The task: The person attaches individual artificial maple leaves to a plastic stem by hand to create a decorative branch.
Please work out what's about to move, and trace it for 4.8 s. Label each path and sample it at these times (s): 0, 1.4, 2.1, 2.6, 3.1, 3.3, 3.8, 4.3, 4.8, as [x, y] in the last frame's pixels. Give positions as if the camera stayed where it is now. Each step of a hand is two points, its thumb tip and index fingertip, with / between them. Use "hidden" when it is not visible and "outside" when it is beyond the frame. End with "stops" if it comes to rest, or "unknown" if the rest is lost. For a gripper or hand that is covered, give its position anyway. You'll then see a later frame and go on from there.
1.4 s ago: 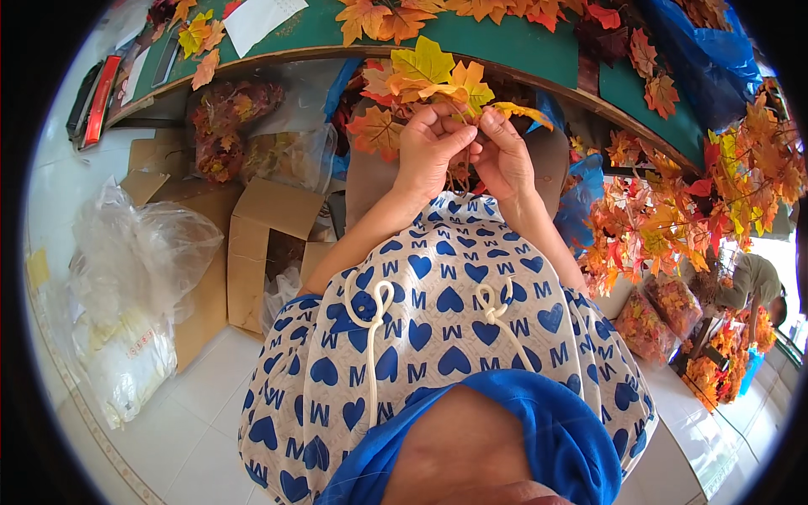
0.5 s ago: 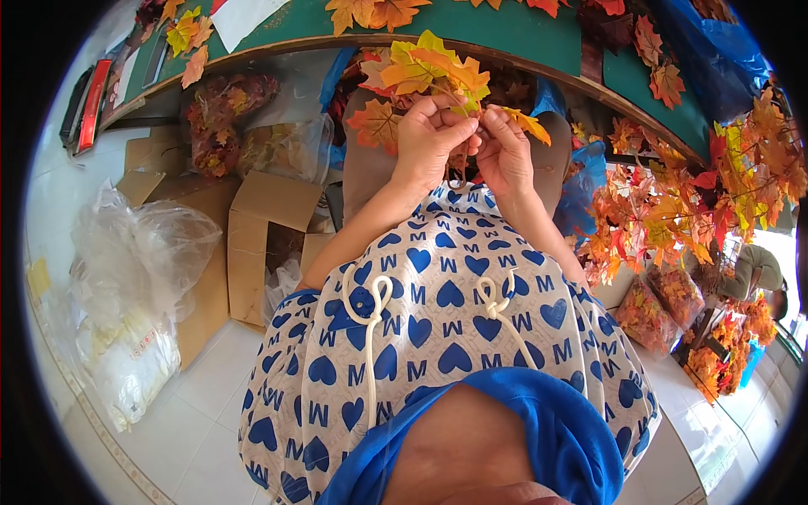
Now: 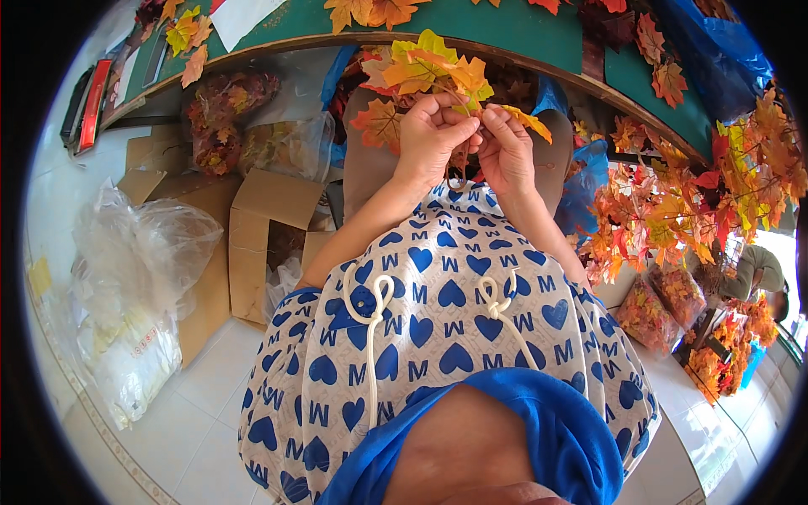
pinkish-brown maple leaf sprig: [649, 39] [649, 39] [668, 34] [518, 60] [486, 103] [483, 101] [477, 98] [483, 104] [479, 97]
left hand: [474, 120]/[466, 104] [425, 119]/[423, 109] [431, 121]/[437, 112] [449, 121]/[450, 106] [456, 121]/[454, 101] stops
right hand: [493, 115]/[490, 107] [458, 128]/[468, 116] [687, 54]/[687, 49] [536, 81]/[536, 73] [479, 110]/[471, 107] [476, 110]/[468, 108] [480, 113]/[469, 107] [481, 112]/[479, 108] [481, 113]/[480, 109]

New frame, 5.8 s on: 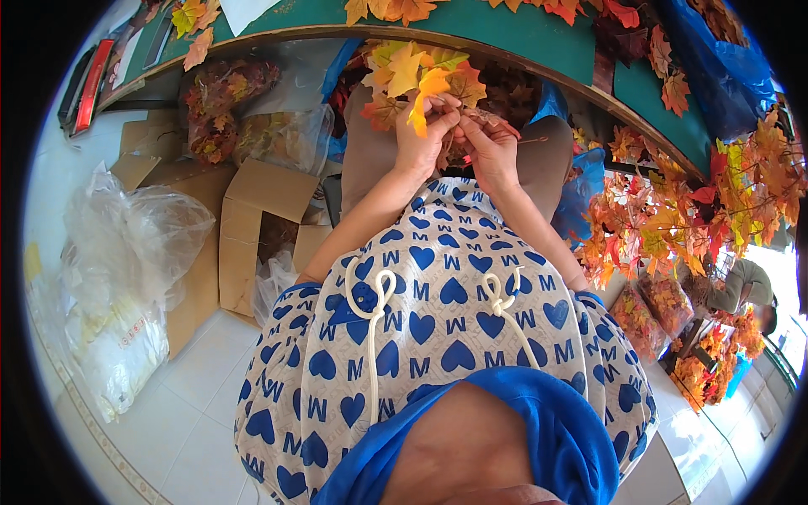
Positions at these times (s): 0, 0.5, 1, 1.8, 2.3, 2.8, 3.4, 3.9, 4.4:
artificial maple leaf branch: [423, 86] [385, 77] [400, 83] [404, 95] [386, 88] [369, 109] [374, 113] [373, 91] [369, 90]
pinkish-brown maple leaf sprig: [472, 96] [416, 64] [407, 55] hidden hidden hidden hidden hidden hidden
left hand: [455, 114]/[452, 101] [381, 84]/[374, 75] [397, 95]/[390, 84] [309, 85]/[318, 80] [289, 68]/[291, 64] [269, 87]/[270, 85] [199, 148]/[203, 142] [285, 79]/[298, 68] [277, 79]/[280, 66]
right hand: [466, 123]/[465, 113] [437, 139]/[433, 117] [454, 124]/[453, 118] [499, 122]/[501, 111] [437, 136]/[430, 124] [399, 145]/[382, 135] [542, 138]/[533, 123] [452, 129]/[417, 112] [431, 159]/[432, 151]

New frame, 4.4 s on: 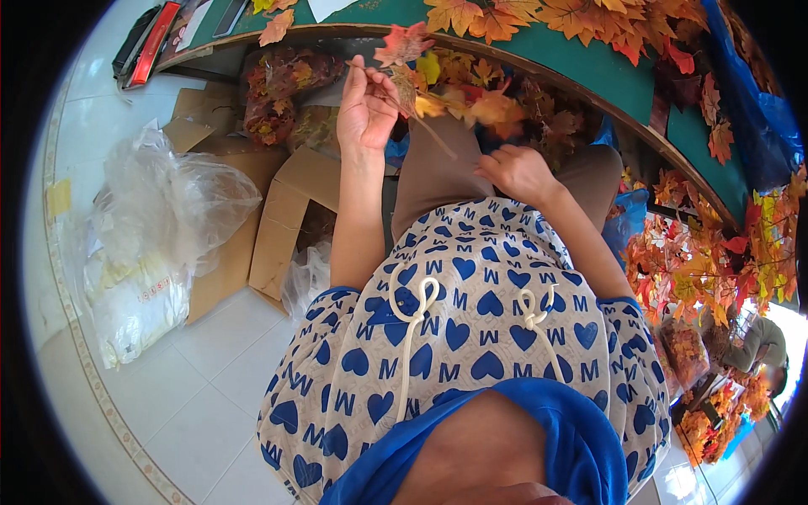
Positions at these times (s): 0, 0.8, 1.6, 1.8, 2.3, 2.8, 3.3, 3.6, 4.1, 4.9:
artificial maple leaf branch: [442, 98] [519, 117] [515, 109] [513, 111] [509, 108] [508, 109] [507, 107] [504, 107] [517, 129] [510, 117]
red and burgundy maple leaf sprig: [679, 69] [679, 68] [706, 43] [732, 92] [570, 102] [568, 104] [569, 118] [554, 121] [554, 124] [547, 134]
left hand: [354, 72]/[359, 60] [502, 129]/[508, 113] [511, 129]/[517, 116] [527, 132]/[532, 114] [547, 136]/[547, 114] [547, 135]/[547, 116] [530, 127]/[535, 123] [521, 131]/[524, 129] [511, 153]/[524, 152] [515, 146]/[518, 153]
right hand: [490, 175]/[492, 168] [723, 94]/[726, 85] [728, 70]/[724, 59] [726, 93]/[722, 89] [567, 128]/[564, 121] [565, 129]/[562, 123] [544, 136]/[547, 130] [532, 139]/[537, 135] [534, 138]/[534, 135] [529, 141]/[529, 138]

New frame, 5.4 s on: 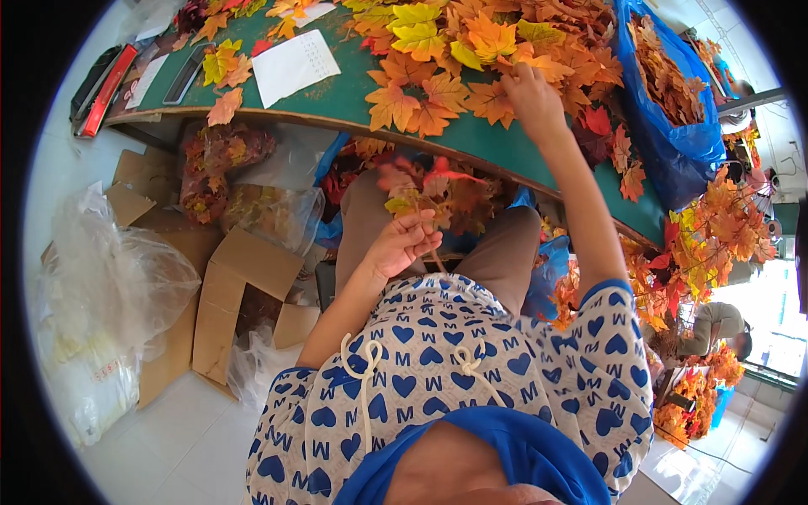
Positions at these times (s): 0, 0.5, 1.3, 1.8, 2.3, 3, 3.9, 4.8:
orange maple leaf sprig: [495, 93] [435, 81] [451, 200] [448, 195] [451, 198] [462, 197] [463, 197] [469, 197]
left hand: [419, 231]/[431, 214] [428, 227]/[440, 209] [450, 217]/[445, 190] [452, 220]/[448, 200] [454, 219]/[450, 196] [456, 218]/[453, 197] [454, 216]/[449, 199] [447, 214]/[445, 212]
right hand: [521, 95]/[514, 84] [516, 68]/[513, 61] [465, 212]/[464, 208] [469, 207]/[463, 209] [469, 208]/[463, 209] [470, 209]/[464, 206] [469, 211]/[464, 210] [456, 221]/[452, 225]

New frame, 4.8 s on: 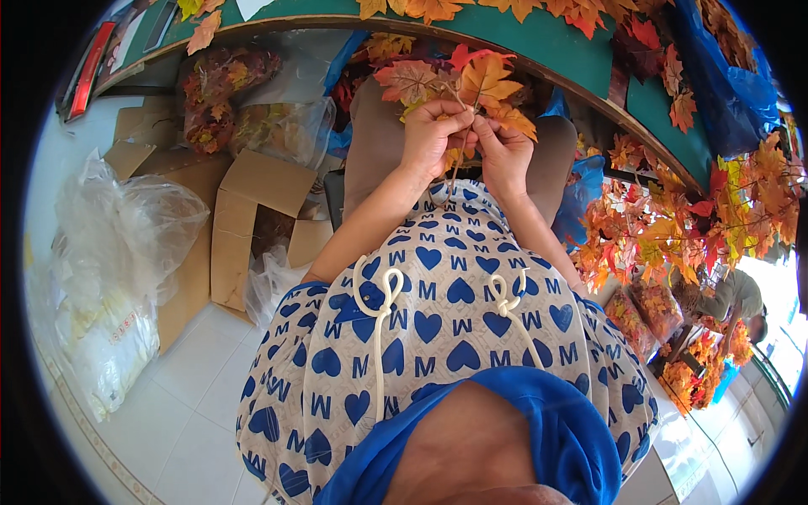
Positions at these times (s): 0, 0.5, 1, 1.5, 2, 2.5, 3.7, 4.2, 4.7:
artificial maple leaf branch: [442, 88] [458, 83] [455, 86] [463, 90] [455, 88] [448, 87] [436, 77] stops
red and burgundy maple leaf sprig: [472, 59] [506, 65] [499, 75] [508, 81] [495, 80] [484, 75] [443, 47] [447, 50] [457, 49]
orange maple leaf sprig: [495, 96] [510, 101] [497, 115] [490, 117] [472, 116] [468, 117] [492, 87] [495, 90] [500, 94]
left hand: [468, 112]/[466, 111] [475, 123]/[480, 101] [461, 129]/[466, 113] [462, 127]/[463, 111] [455, 124]/[456, 109] [444, 122]/[447, 109] [466, 118]/[466, 102] stops
right hand: [480, 122]/[474, 125] [483, 119]/[483, 116] [474, 124]/[478, 122] [472, 125]/[480, 118] [461, 129]/[470, 119] [457, 130]/[464, 119] [493, 113]/[485, 115] [493, 114]/[483, 117] [487, 118]/[483, 124]

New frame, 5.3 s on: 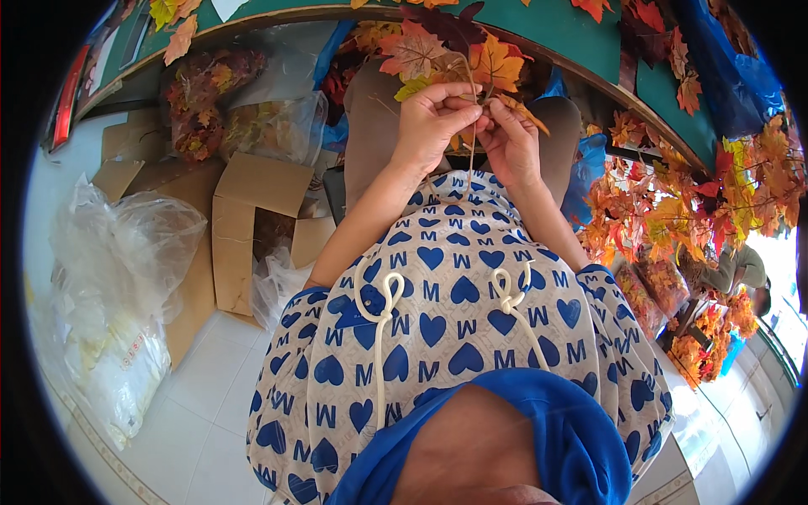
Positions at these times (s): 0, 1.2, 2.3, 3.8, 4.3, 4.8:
artificial maple leaf branch: [442, 63] [459, 80] [462, 93] stops
red and burgundy maple leaf sprig: [465, 34] [507, 69] [510, 83] [514, 100] [518, 88] [521, 87]
orange maple leaf sprig: [504, 81] [514, 115] [501, 130] [466, 127] [455, 134] [456, 129]
left hand: [476, 110]/[478, 89] [471, 125]/[476, 105] [471, 140]/[473, 134] [466, 129]/[464, 119] [462, 124]/[450, 123] [462, 125]/[449, 123]
right hand: [499, 105]/[494, 99] [488, 128]/[490, 120] [477, 148]/[479, 143] [486, 133]/[479, 132] [469, 134]/[464, 136] [471, 137]/[465, 132]

